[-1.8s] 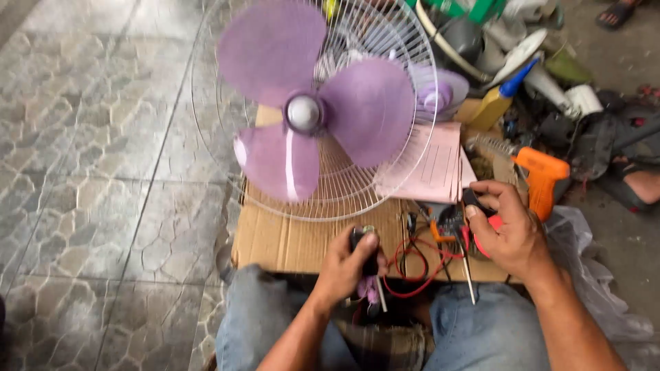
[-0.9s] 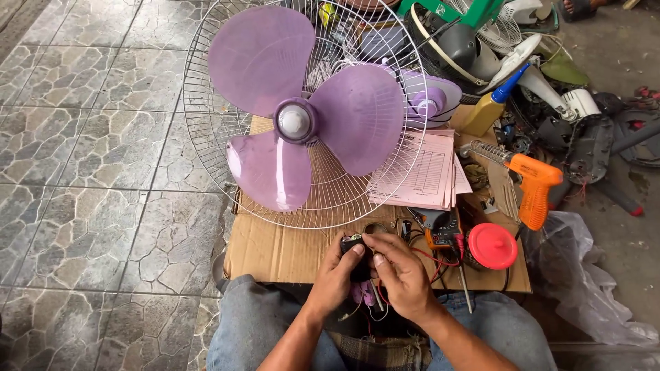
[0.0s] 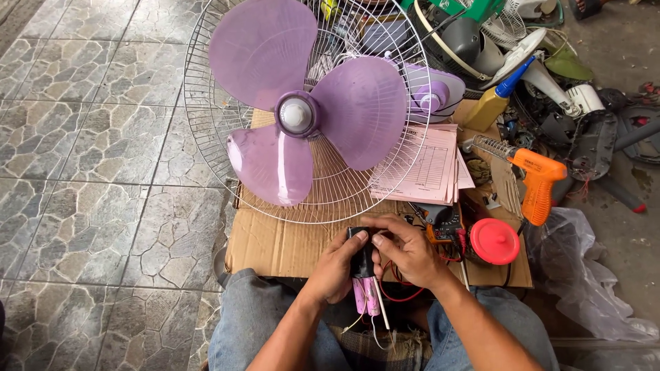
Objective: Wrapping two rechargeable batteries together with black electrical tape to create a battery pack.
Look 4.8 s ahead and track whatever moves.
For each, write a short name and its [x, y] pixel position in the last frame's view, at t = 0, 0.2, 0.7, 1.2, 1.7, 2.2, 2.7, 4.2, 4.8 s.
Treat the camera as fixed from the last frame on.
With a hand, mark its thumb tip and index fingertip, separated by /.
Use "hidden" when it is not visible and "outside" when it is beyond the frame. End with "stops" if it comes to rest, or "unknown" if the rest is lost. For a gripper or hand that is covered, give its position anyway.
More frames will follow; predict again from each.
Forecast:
pink battery pack with black tape and wires: [363, 271] [362, 265] [366, 254] [370, 256] [372, 259] [375, 262] [380, 265] [392, 279] [365, 251]
left hand: [361, 234]/[371, 234] [357, 225]/[363, 227] [366, 249]/[367, 226] [379, 262]/[384, 240] [381, 262]/[384, 244] [390, 271]/[389, 244] [394, 277]/[391, 247] [407, 293]/[408, 262] [357, 240]/[362, 233]
right hand: [376, 241]/[361, 223] [384, 239]/[375, 228] [372, 288]/[368, 276] [371, 282]/[367, 271] [371, 279]/[367, 262] [375, 277]/[371, 265] [376, 274]/[371, 261] [378, 294]/[371, 253] [379, 283]/[371, 268]

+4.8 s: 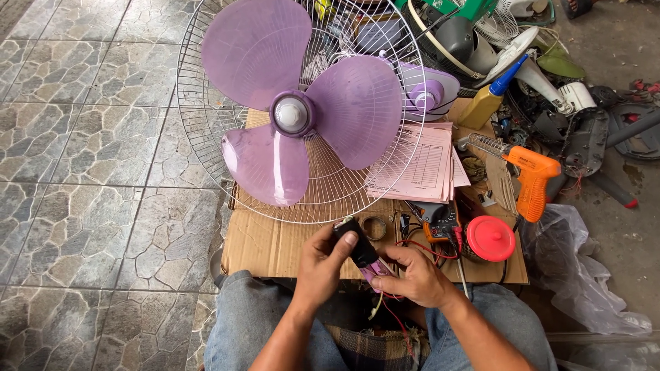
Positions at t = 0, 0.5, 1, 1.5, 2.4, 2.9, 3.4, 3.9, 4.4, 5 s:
pink battery pack with black tape and wires: [362, 251] [370, 259] [385, 291] [389, 276] [388, 259] stops
left hand: [354, 241]/[358, 234] [347, 234]/[346, 223] [367, 293]/[383, 287] [366, 288]/[392, 272] [384, 270]/[394, 260] [383, 268]/[394, 254] [379, 263]/[390, 249] [377, 261]/[387, 248] [378, 260]/[388, 253] [380, 262]/[394, 242]
right hand: [377, 284]/[368, 269] [386, 284]/[378, 279] [416, 294]/[407, 286] [457, 192]/[430, 165] [402, 261]/[399, 248] [424, 250]/[430, 235] [454, 248]/[450, 242] [445, 240]/[421, 238] [399, 266]/[398, 252] [409, 244]/[412, 219]

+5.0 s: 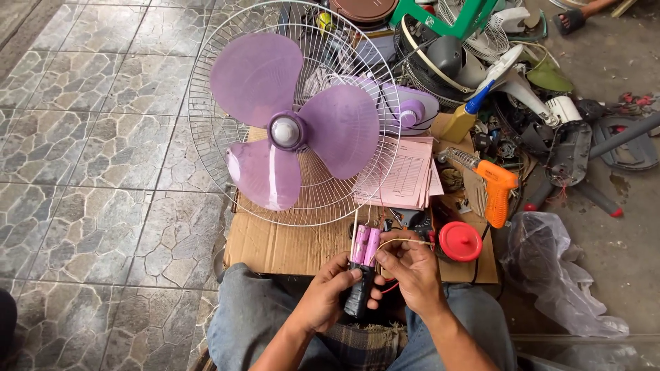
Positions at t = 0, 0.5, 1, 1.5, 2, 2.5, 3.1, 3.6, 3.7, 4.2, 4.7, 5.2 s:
pink battery pack with black tape and wires: [361, 268] [360, 263] [361, 274] [356, 278] [313, 257] [345, 267] [350, 273] [352, 273] [353, 272] [351, 271] [339, 266] [342, 264]
roll of black electrical tape: [354, 230] [354, 230] [354, 230] [354, 230] [354, 230] hidden hidden hidden hidden hidden hidden [374, 255]
left hand: [357, 274]/[370, 256] [360, 277]/[368, 264] [354, 275]/[370, 266] [350, 279]/[367, 267] [311, 265]/[320, 246] [345, 276]/[354, 262] [349, 281]/[359, 268] [355, 282]/[364, 276] [355, 281]/[362, 276] [358, 277]/[361, 270] [343, 271]/[349, 261] [348, 276]/[351, 265]
right hand: [381, 258]/[384, 237] [374, 274]/[375, 250] [382, 263]/[374, 253] [374, 272]/[370, 258] [364, 254]/[360, 239] [368, 264]/[372, 233] [368, 269]/[371, 264] [359, 277]/[362, 275] [358, 277]/[363, 276] [363, 268]/[363, 256] [362, 249]/[360, 239] [379, 277]/[377, 263]

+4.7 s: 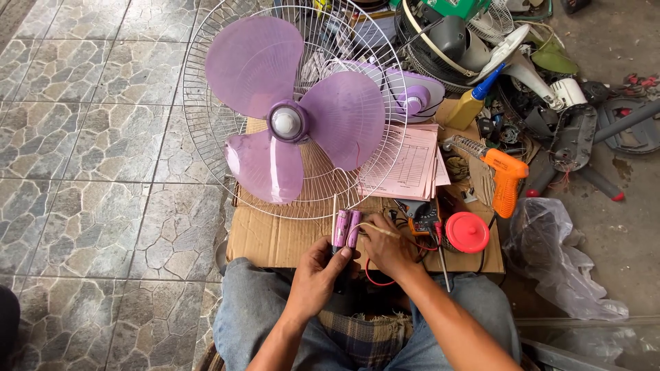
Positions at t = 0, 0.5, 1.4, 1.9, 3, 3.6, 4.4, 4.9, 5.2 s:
pink battery pack with black tape and wires: [343, 248] [346, 247] [339, 250] [337, 254] [338, 256] [344, 254] [355, 254] stops
roll of black electrical tape: hidden [376, 240] [368, 255] [365, 260] [364, 260] [380, 264] hidden hidden hidden
left hand: [347, 253]/[353, 244] [352, 257]/[355, 248] [354, 265]/[348, 242] [351, 266]/[345, 247] [352, 267]/[346, 251] [356, 270]/[350, 250] [351, 266]/[358, 250] [356, 260]/[359, 251] [355, 259]/[358, 250]
right hand: [365, 237]/[362, 227] [381, 259]/[379, 246] [363, 279]/[364, 267] [361, 283]/[362, 268] [364, 276]/[366, 263] [378, 262]/[379, 264] [359, 254]/[360, 253] stops

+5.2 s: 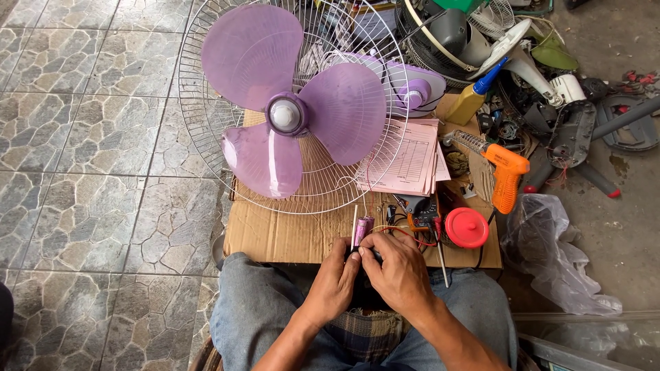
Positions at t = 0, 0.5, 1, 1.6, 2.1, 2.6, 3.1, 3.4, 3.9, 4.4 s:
left hand: [358, 256]/[360, 246] [361, 258]/[361, 245] [349, 247]/[355, 246] [346, 248]/[352, 243] [348, 250]/[356, 244] [364, 261]/[366, 253] [367, 264]/[370, 247] [358, 259]/[365, 245] [349, 248]/[359, 247] [349, 245]/[364, 240]
right hand: [364, 250]/[365, 248] [368, 248]/[371, 247] [370, 252]/[370, 240] [367, 246]/[371, 241] [375, 250]/[376, 236] [373, 249]/[351, 234] [379, 244]/[357, 241] [387, 249]/[381, 247] [378, 256]/[378, 244] [383, 256]/[383, 245]

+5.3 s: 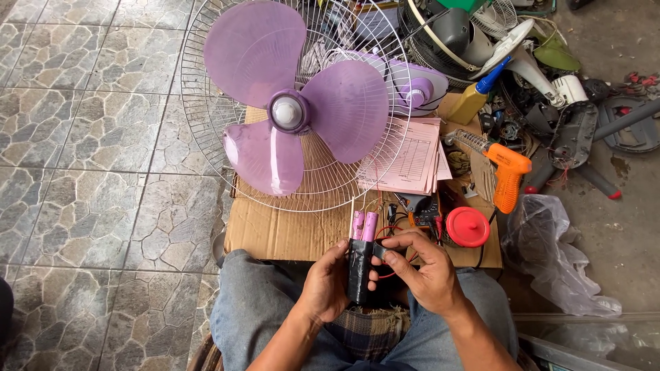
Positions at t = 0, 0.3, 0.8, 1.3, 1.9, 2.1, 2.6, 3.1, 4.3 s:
roll of black electrical tape: [390, 253] [390, 253] [390, 251] [375, 245] [357, 237] stops
left hand: [342, 240]/[367, 245] [348, 246]/[352, 246] [350, 248]/[355, 247] [357, 255]/[357, 253] [367, 260]/[371, 239] [360, 253]/[366, 245] [372, 261]/[373, 240] [374, 268]/[360, 249] [367, 261]/[358, 262]
right hand: [388, 259]/[385, 246] [389, 260]/[385, 252] [389, 257]/[385, 253] [380, 253]/[373, 245] [382, 252]/[378, 242] [400, 241]/[401, 223] [388, 246]/[386, 233] [361, 234]/[358, 218] [363, 237]/[360, 218]

